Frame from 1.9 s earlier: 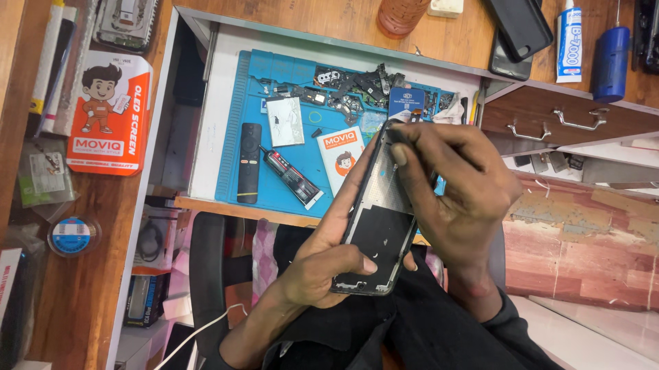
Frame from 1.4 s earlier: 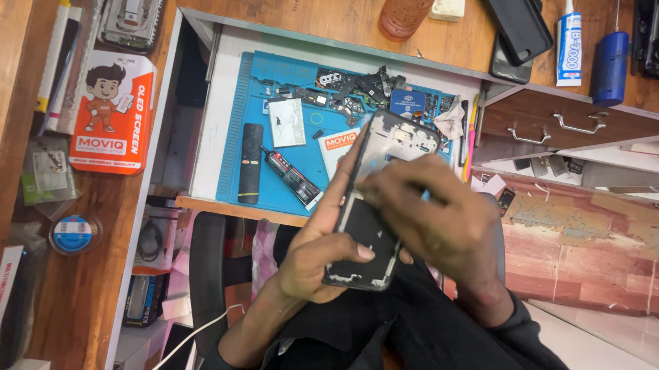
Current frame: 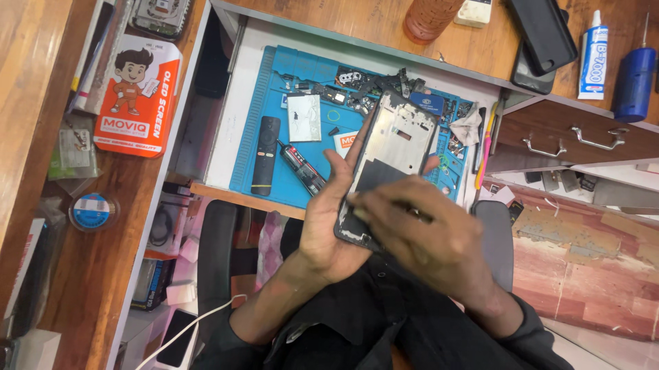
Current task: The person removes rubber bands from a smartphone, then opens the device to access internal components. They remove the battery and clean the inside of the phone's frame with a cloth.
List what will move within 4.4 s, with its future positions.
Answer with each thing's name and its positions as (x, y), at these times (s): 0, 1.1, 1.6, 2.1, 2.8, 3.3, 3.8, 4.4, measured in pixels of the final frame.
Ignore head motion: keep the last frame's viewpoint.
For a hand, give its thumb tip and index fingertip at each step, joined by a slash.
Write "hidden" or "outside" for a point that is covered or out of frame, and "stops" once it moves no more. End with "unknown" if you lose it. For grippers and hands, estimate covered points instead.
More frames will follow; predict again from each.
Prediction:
black and silver phone frame: (387, 172) (408, 189) (406, 190) (408, 193) (398, 183) (393, 177) stops
small black scraping piece: (353, 199) (427, 112) (426, 112) (423, 128) (370, 189) (361, 201) (361, 208) (364, 196)
left hand: (328, 154)/(387, 127) (358, 155)/(407, 122) (376, 170)/(403, 120) (371, 170)/(406, 123) (338, 151)/(396, 114) (336, 149)/(385, 110) (339, 144)/(388, 105) (339, 141)/(384, 103)
right hand: (367, 209)/(367, 191) (434, 123)/(442, 99) (435, 122)/(440, 103) (423, 141)/(430, 127) (380, 205)/(379, 181) (373, 210)/(374, 191) stops

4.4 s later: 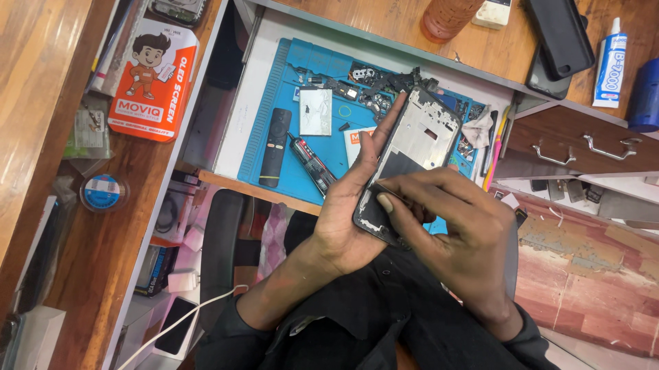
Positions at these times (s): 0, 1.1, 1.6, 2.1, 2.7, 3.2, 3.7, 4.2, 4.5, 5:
black and silver phone frame: (407, 168) (408, 168) (407, 168) (408, 168) (411, 168) (423, 186) (434, 187) (435, 189) (428, 190) (426, 193)
small black scraping piece: (378, 190) (384, 185) (371, 199) (377, 193) (414, 163) (455, 104) (464, 100) (465, 101) (457, 107) (454, 120)
left hand: (355, 133)/(402, 97) (356, 132)/(405, 102) (362, 135)/(405, 100) (364, 136)/(406, 103) (372, 134)/(406, 102) (395, 153)/(430, 102) (405, 150)/(439, 103) (408, 152)/(441, 105) (406, 156)/(438, 107) (405, 164)/(434, 117)
right hand: (386, 207)/(386, 185) (390, 198)/(394, 173) (381, 209)/(383, 184) (386, 206)/(390, 180) (422, 164)/(428, 148) (463, 112)/(476, 92) (471, 112)/(483, 90) (472, 114)/(484, 93) (467, 116)/(479, 95) (456, 135)/(466, 116)

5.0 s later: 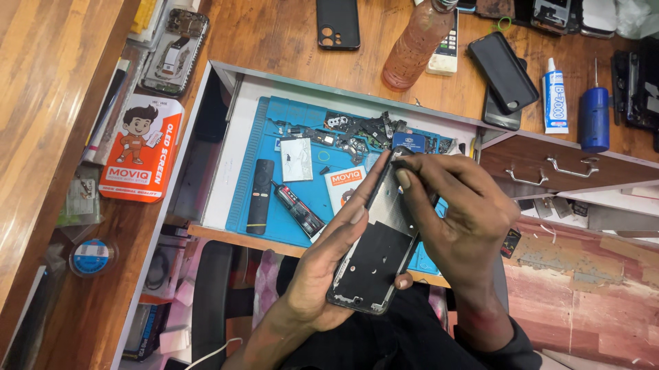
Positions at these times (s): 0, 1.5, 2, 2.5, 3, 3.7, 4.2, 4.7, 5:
small black scraping piece: (397, 165) hidden hidden (362, 210) (372, 197) (367, 207) (370, 204) (376, 192) (361, 214)
left hand: (357, 210)/(383, 162) (351, 213)/(376, 163) (339, 196)/(369, 157) (342, 204)/(368, 158) (344, 203)/(373, 158) (345, 207)/(371, 159) (348, 210)/(371, 162) (345, 208)/(371, 162) (332, 200)/(365, 157)
right hand: (402, 178)/(406, 161) (385, 207)/(390, 189) (369, 226)/(371, 210) (372, 207)/(375, 190) (379, 207)/(382, 186) (379, 215)/(380, 197) (380, 210)/(383, 194) (381, 206)/(384, 191) (369, 222)/(369, 205)

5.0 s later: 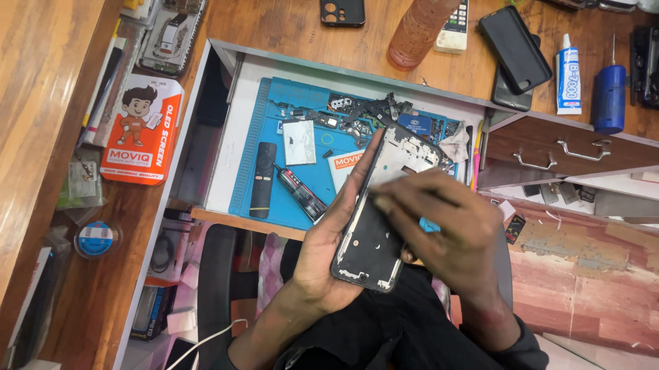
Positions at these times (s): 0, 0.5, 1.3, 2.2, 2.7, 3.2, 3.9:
black and silver phone frame: (387, 208) (385, 206) (382, 205) (381, 200) (373, 193) (378, 195) (378, 190)
small black scraping piece: (374, 195) (370, 197) (357, 218) (360, 205) (344, 222) (354, 222) (345, 243)
left hand: (344, 179)/(379, 136) (344, 175)/(378, 135) (342, 175)/(377, 137) (342, 173)/(374, 137) (337, 168)/(366, 131) (342, 166)/(371, 132) (343, 166)/(372, 131)
right hand: (382, 203)/(383, 186) (379, 209)/(376, 188) (370, 219)/(368, 200) (369, 215)/(367, 192) (357, 235)/(355, 214) (363, 232)/(363, 209) (364, 241)/(362, 222)

